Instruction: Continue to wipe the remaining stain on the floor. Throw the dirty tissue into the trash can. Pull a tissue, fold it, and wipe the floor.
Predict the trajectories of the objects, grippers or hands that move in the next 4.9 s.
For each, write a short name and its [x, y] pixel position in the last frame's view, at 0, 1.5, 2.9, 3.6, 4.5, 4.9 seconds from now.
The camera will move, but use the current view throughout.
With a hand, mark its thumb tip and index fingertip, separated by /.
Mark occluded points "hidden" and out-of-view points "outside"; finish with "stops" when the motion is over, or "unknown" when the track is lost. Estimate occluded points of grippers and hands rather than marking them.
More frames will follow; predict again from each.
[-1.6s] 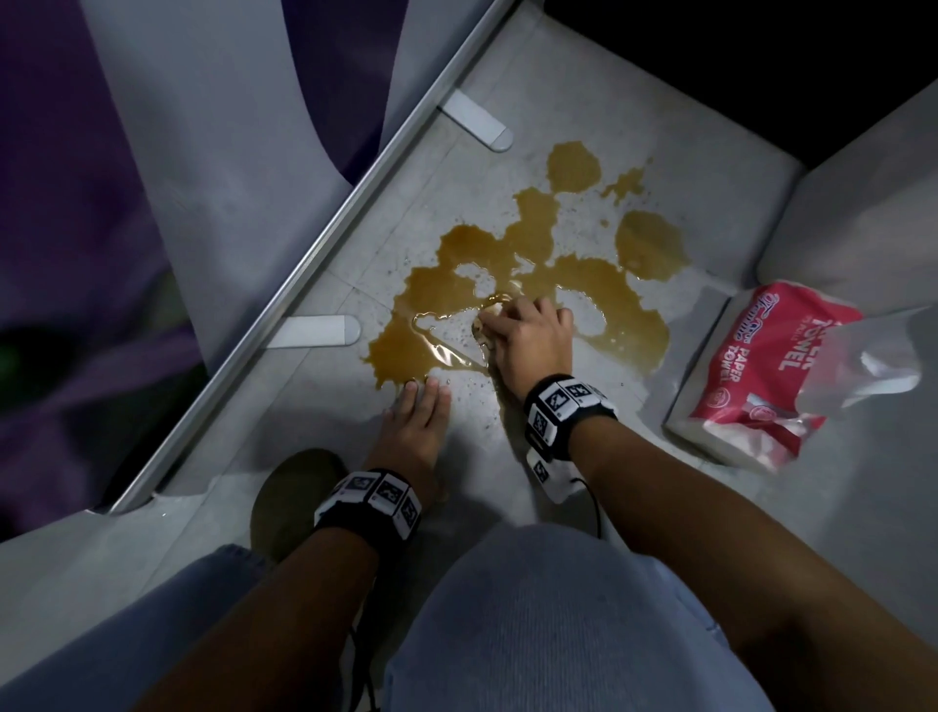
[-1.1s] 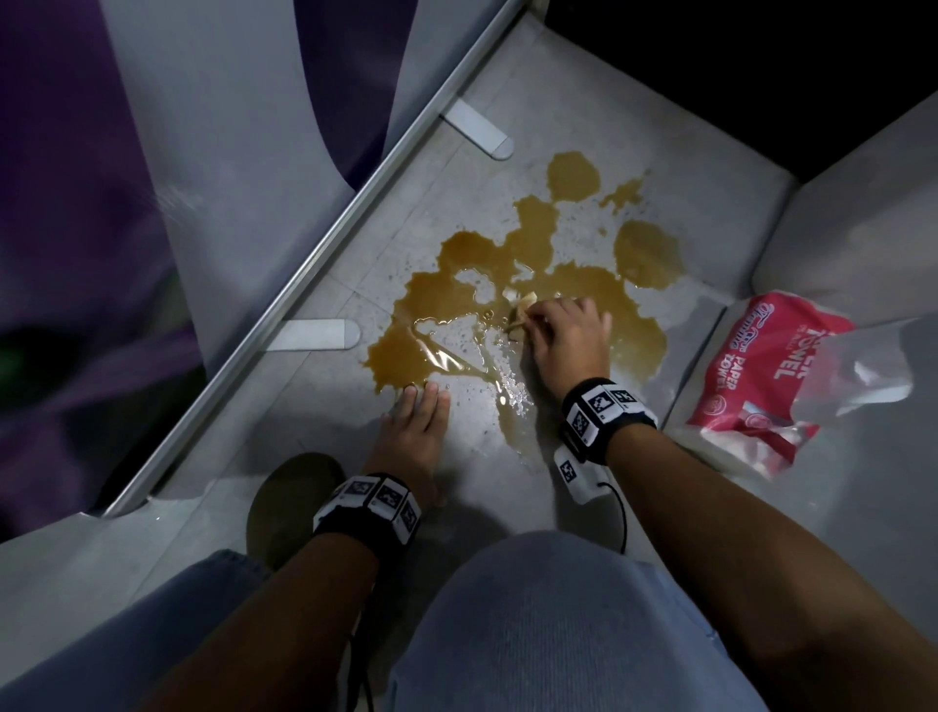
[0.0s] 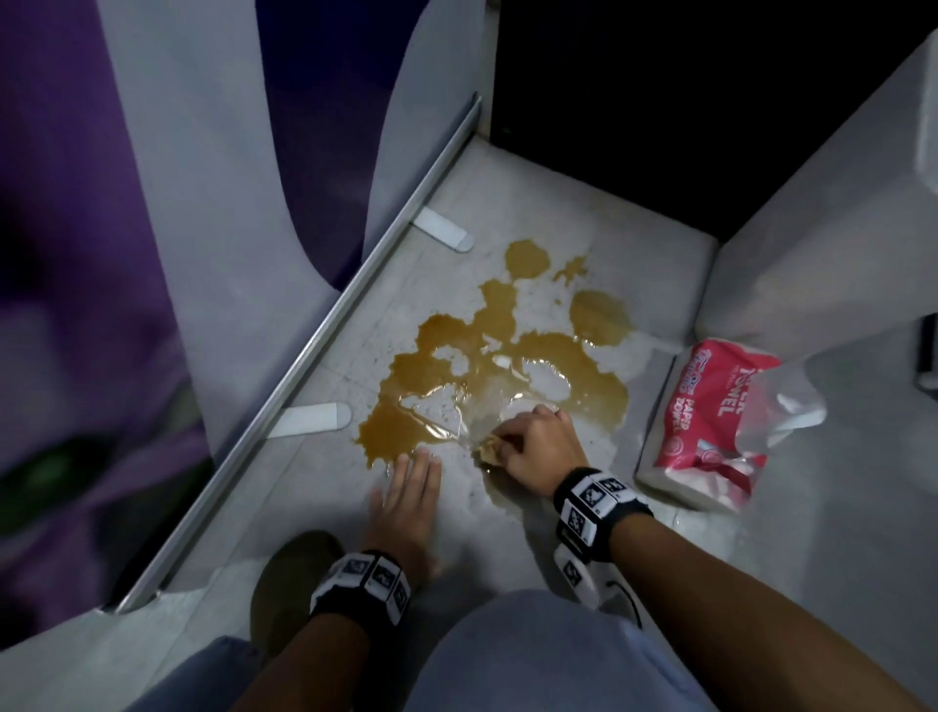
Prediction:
white paper tissue: hidden hidden [783, 336] [514, 356] [500, 383] [500, 431]
left hand: [439, 551]/[430, 455] [857, 285]/outside [705, 288]/[727, 224] [469, 345]/[466, 340] [443, 382]/[437, 342] [496, 425]/[496, 413]
right hand: [498, 439]/[489, 436] outside [778, 248]/[707, 268] [625, 304]/[547, 323] [558, 352]/[548, 333] [534, 372]/[528, 324]

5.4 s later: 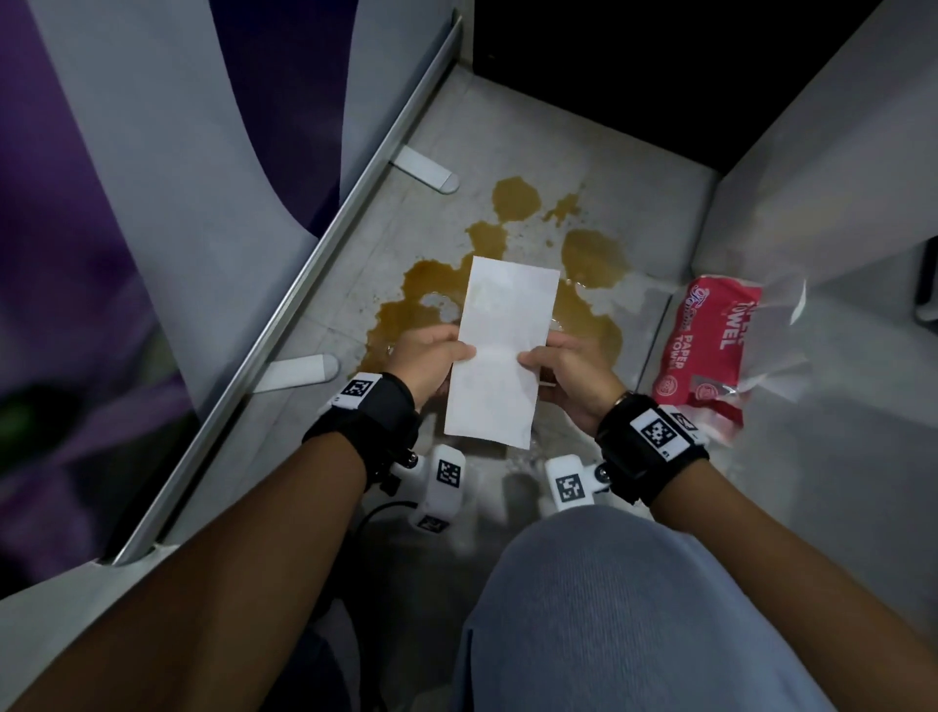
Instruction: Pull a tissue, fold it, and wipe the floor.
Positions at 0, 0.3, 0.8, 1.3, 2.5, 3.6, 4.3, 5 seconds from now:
white paper tissue: [501, 352] [513, 378] [517, 391] [437, 432] [322, 410] [342, 405] [353, 395] [395, 397]
left hand: [471, 353]/[480, 349] [461, 359]/[487, 353] [456, 338]/[470, 323] [428, 410]/[426, 406] [370, 423]/[330, 381] [375, 397]/[346, 380] [390, 386]/[360, 373] [430, 397]/[404, 374]
right hand: [520, 359]/[511, 343] [553, 338]/[532, 336] [526, 375]/[522, 362] [477, 408]/[474, 399] [566, 440]/[559, 405] [567, 442]/[560, 406] [575, 449]/[560, 402] [574, 446]/[556, 395]

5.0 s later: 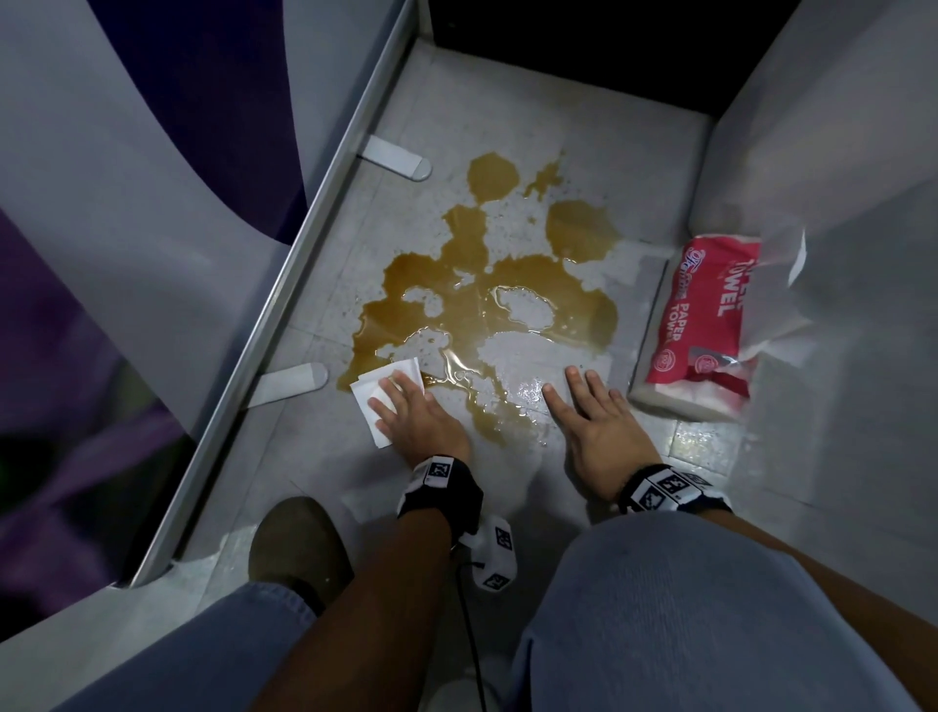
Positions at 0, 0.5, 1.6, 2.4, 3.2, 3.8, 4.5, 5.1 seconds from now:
white paper tissue: [387, 398] [436, 401] [469, 399] [461, 369] [442, 349] [440, 366] [459, 368] [403, 370]
left hand: [421, 395]/[394, 373] [471, 402]/[443, 375] [492, 461]/[498, 414] [513, 410]/[502, 368] [343, 340]/[363, 331] [323, 339]/[334, 327] [332, 341]/[343, 332] [315, 346]/[326, 337]
right hand: [575, 431]/[552, 380] [569, 432]/[550, 381] [577, 436]/[551, 383] [575, 434]/[550, 383] [448, 373]/[445, 343] [445, 347]/[439, 341] [468, 378]/[460, 365] [413, 367]/[416, 367]

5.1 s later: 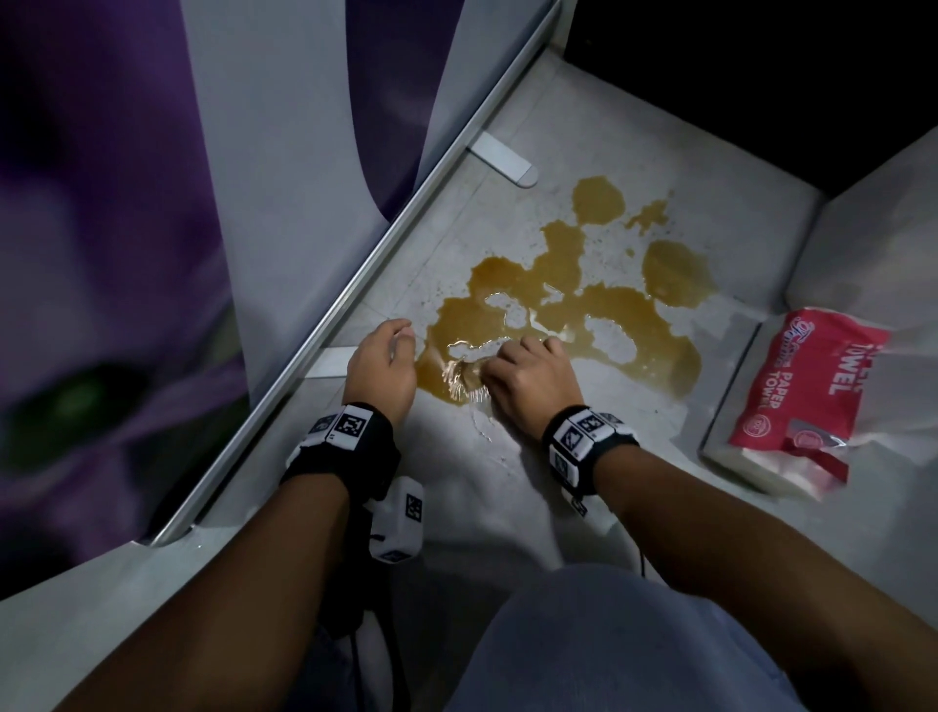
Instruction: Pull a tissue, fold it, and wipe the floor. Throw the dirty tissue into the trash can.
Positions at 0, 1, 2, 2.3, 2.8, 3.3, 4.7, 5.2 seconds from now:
white paper tissue: [476, 374] [530, 334] [710, 213] outside outside hidden hidden hidden
white paper tissue: hidden hidden hidden hidden hidden hidden outside [659, 216]
left hand: [403, 331]/[410, 324] [441, 324]/[445, 320] [605, 199]/[610, 182] [880, 64]/[896, 23] outside outside [906, 203]/outside [635, 155]/[644, 140]
right hand: [489, 373]/[490, 375] [536, 339]/[533, 325] [701, 210]/[692, 210] outside outside outside outside [852, 166]/[699, 228]

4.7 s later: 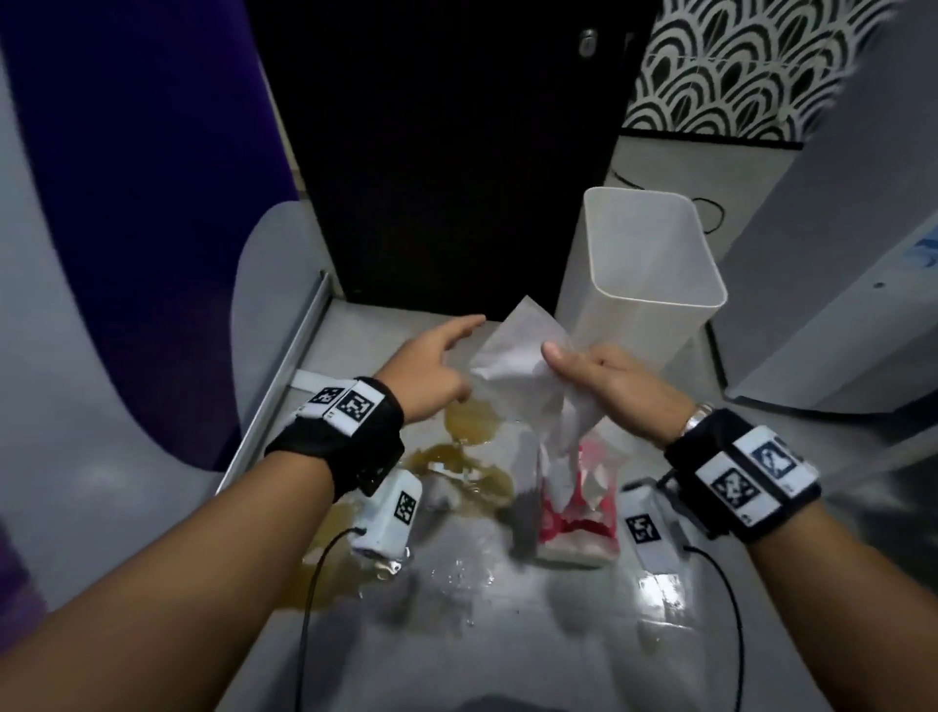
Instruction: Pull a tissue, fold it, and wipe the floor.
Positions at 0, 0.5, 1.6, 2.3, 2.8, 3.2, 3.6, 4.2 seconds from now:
white paper tissue: [533, 374] [344, 444] [342, 528] [372, 516] [384, 545] [399, 531] [462, 571] [446, 584]
left hand: [472, 389]/[494, 318] [311, 420]/[320, 406] [280, 560]/[275, 535] [333, 511]/[340, 511] [343, 516]/[355, 507] [355, 527]/[337, 470] [286, 589]/[301, 560] [291, 652]/[296, 622]
right hand: [546, 342]/[581, 417] [443, 377]/[402, 423] [395, 492]/[394, 489] [392, 516]/[385, 507] [417, 498]/[395, 494] [403, 521]/[390, 510] [459, 596]/[441, 551] [425, 614]/[435, 568]

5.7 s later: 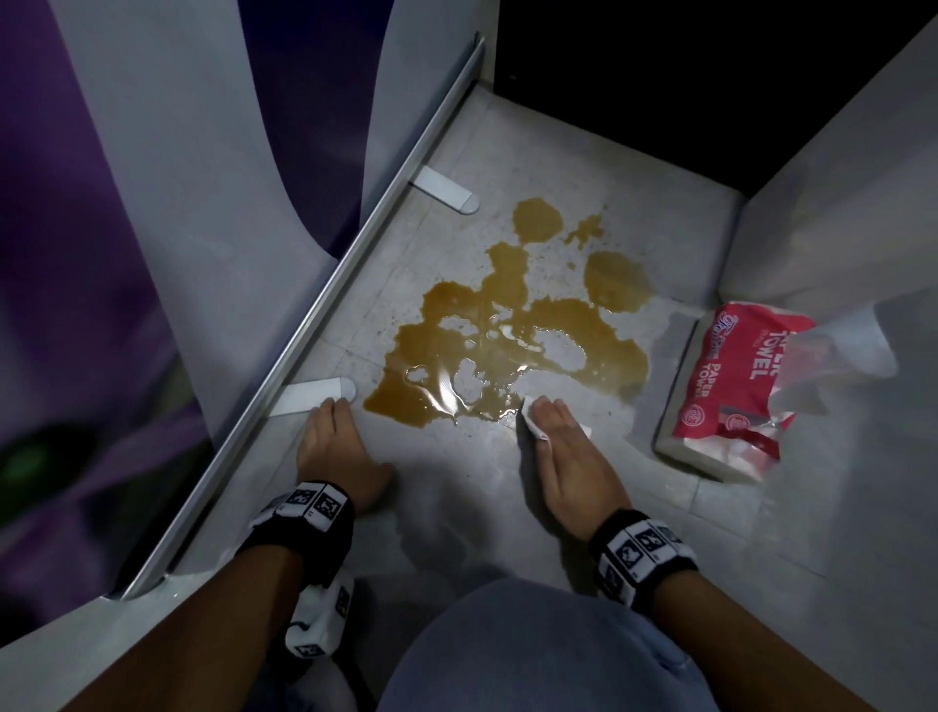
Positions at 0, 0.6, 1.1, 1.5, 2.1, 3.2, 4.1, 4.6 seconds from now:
white paper tissue: [545, 420] [537, 423] [511, 388] [497, 357] [476, 314] [435, 294] [414, 311] [418, 346]
left hand: [393, 465]/[347, 409] [407, 474]/[323, 386] stops
right hand: [544, 438]/[537, 405] [508, 443]/[519, 408] [482, 404]/[499, 371] [469, 367]/[485, 337] [445, 319]/[461, 294] [403, 298]/[409, 276] [413, 299]/[403, 313] [407, 333]/[409, 321]

